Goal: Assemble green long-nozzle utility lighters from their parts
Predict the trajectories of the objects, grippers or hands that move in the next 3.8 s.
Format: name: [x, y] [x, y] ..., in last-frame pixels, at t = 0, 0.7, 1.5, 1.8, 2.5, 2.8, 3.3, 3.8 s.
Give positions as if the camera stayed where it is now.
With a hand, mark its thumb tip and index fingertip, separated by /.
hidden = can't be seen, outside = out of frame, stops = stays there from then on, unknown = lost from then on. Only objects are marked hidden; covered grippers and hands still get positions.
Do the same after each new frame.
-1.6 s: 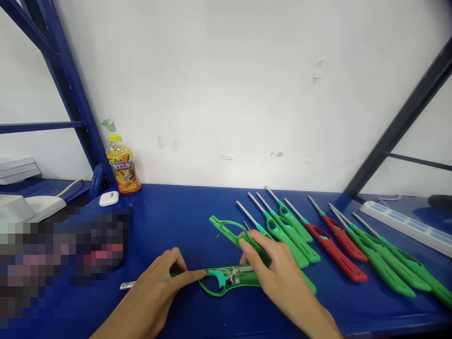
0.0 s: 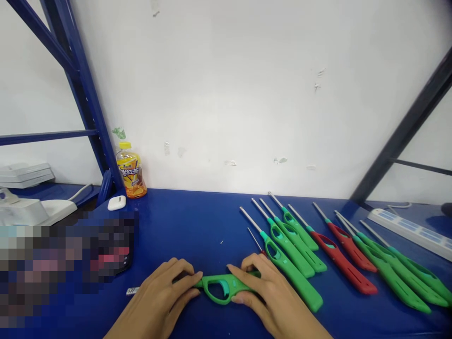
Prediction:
left hand: [199, 285]/[204, 282] [196, 291]/[205, 272] [186, 288]/[197, 284] [178, 285]/[204, 277] [185, 282]/[207, 269] [189, 283]/[211, 279] [198, 282]/[207, 277] [197, 300]/[205, 272]
right hand: [235, 295]/[223, 270] [234, 297]/[227, 274] [234, 305]/[226, 287] [238, 301]/[226, 283] [235, 302]/[225, 273] [239, 305]/[224, 275] [238, 298]/[231, 271] [243, 297]/[233, 293]

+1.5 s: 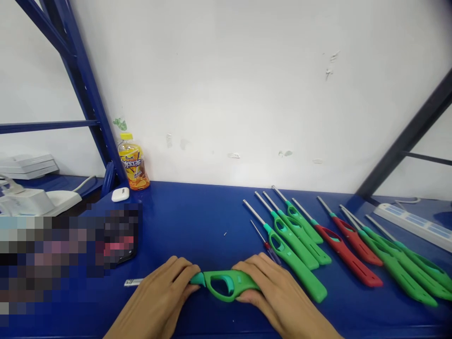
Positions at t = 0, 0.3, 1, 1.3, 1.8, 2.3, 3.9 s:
green long-nozzle lighter body: [227, 285] [229, 281] [229, 278] [230, 281] [230, 279] [225, 281] [215, 275]
small silver screw: [225, 234] [225, 234] [225, 234] [225, 234] [225, 234] [225, 234] [243, 247]
left hand: [191, 277]/[201, 273] [183, 273]/[208, 266] [189, 271]/[211, 259] [193, 272]/[215, 269] [202, 271]/[211, 266] [202, 288]/[209, 262] [213, 286]/[214, 263]
right hand: [238, 294]/[230, 277] [242, 290]/[230, 272] [239, 291]/[228, 263] [243, 293]/[228, 265] [242, 288]/[235, 262] [248, 286]/[238, 282] [247, 242]/[244, 249]

